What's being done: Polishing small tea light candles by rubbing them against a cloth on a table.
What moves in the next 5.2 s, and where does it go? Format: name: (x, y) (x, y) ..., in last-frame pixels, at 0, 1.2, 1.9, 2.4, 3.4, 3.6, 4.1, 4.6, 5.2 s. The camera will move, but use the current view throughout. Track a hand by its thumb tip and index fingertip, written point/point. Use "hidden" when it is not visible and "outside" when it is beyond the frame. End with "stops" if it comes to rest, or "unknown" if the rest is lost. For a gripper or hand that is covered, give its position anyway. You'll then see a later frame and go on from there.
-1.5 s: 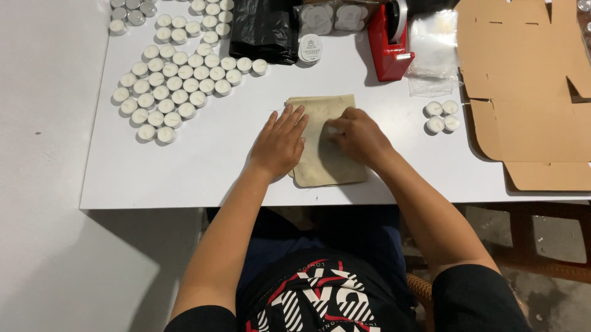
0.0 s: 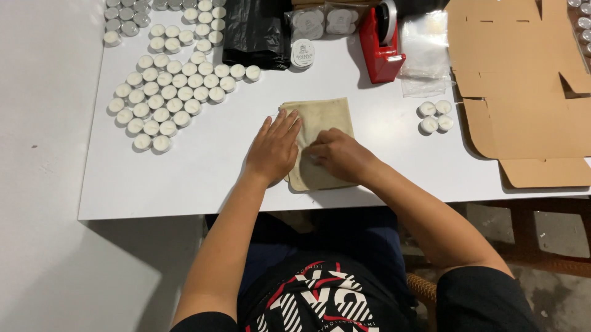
white tea light candle: (315, 155) (322, 137) (379, 125) (397, 110) stops
white tea light candle: (217, 94) (217, 94) (217, 94) (217, 94) (240, 118) (294, 130) (313, 140) (308, 156) (328, 129)
left hand: (295, 141)/(301, 122) (297, 141)/(302, 122) (298, 143)/(302, 122) (297, 143)/(302, 122) (242, 122)/(241, 110) (300, 139)/(305, 118) (317, 172)/(300, 120) (313, 170)/(299, 117) (317, 174)/(299, 118)
right hand: (315, 161)/(309, 152) (325, 142)/(316, 128) (377, 133)/(371, 118) (385, 119)/(390, 95) (316, 138)/(316, 125) (317, 138)/(316, 124) (312, 148)/(308, 134) (310, 163)/(303, 150) (329, 132)/(324, 121)

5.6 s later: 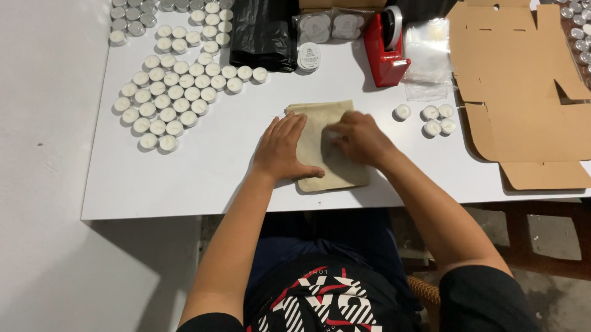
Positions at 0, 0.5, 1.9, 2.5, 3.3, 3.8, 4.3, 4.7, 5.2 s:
white tea light candle: (334, 135) (330, 124) (322, 136) (322, 165) (312, 171) (328, 160) (336, 165) (324, 162) (338, 137)
left hand: (325, 175)/(305, 118) (323, 177)/(305, 120) (303, 117)/(300, 103) (305, 111)/(301, 110) stops
right hand: (335, 141)/(329, 128) (331, 127)/(325, 115) (322, 146)/(315, 134) (323, 179)/(313, 165) (310, 184)/(305, 173) (330, 174)/(323, 161) (337, 179)/(329, 168) (327, 172)/(317, 162) (336, 146)/(334, 136)

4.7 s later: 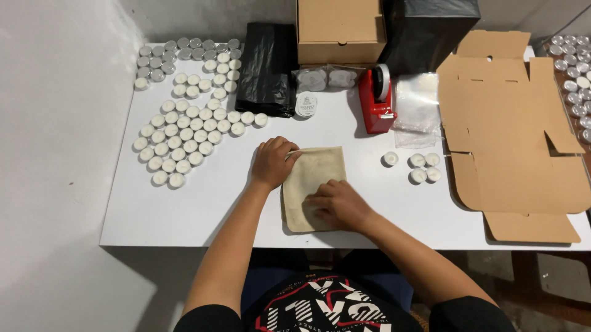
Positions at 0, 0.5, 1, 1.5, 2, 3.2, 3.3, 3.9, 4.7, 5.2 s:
white tea light candle: (311, 206) (328, 181) (324, 168) (311, 176) (318, 178) stops
right hand: (317, 212)/(308, 202) (327, 186)/(326, 177) (322, 173)/(321, 163) (311, 181)/(308, 172) (318, 187)/(318, 171) (318, 187)/(318, 177) (320, 182)/(318, 170) (318, 184)/(315, 173) stops

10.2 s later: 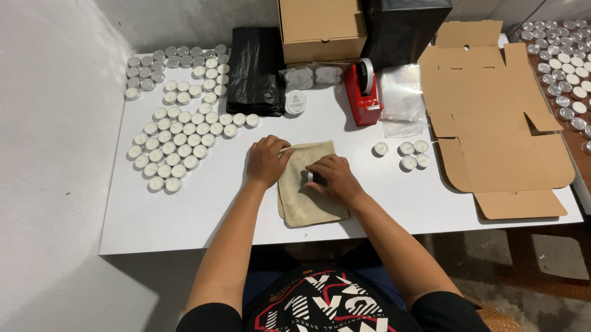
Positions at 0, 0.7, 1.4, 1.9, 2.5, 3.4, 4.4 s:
white tea light candle: (310, 177) (309, 184) (389, 165) (387, 164) stops
white tea light candle: (251, 120) (251, 120) (251, 120) (251, 120) (263, 135) (305, 183) (309, 172)
left hand: (291, 150)/(288, 147) (292, 149)/(288, 147) (293, 149)/(288, 147) (292, 148)/(288, 146) (262, 139)/(264, 129) (308, 208)/(293, 170) (313, 208)/(292, 169)
right hand: (307, 184)/(308, 168) (305, 191)/(307, 179) (380, 169)/(393, 160) (356, 174)/(371, 159) (332, 182)/(335, 167) (306, 190)/(302, 177) (308, 180)/(307, 169)

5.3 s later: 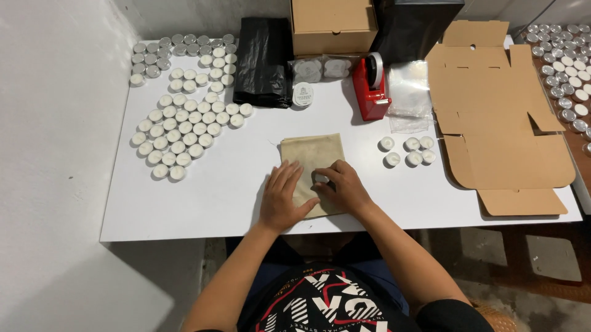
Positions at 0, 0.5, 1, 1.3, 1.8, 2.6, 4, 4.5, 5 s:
white tea light candle: (321, 178) (317, 168) (319, 166) (319, 167) (319, 166) (318, 167) (312, 179) (310, 183) (326, 159)
left hand: (320, 200)/(302, 168) (315, 261)/(312, 259) (315, 273)/(315, 269) (317, 271)/(316, 267) (296, 270)/(293, 267) (321, 253)/(314, 254) (294, 157)/(295, 144) stops
right hand: (319, 185)/(316, 171) (312, 175)/(312, 162) (318, 172)/(315, 160) (318, 171)/(316, 160) (317, 171)/(314, 159) (317, 173)/(314, 160) (309, 185)/(308, 174) (309, 189)/(307, 178) (323, 165)/(322, 156)

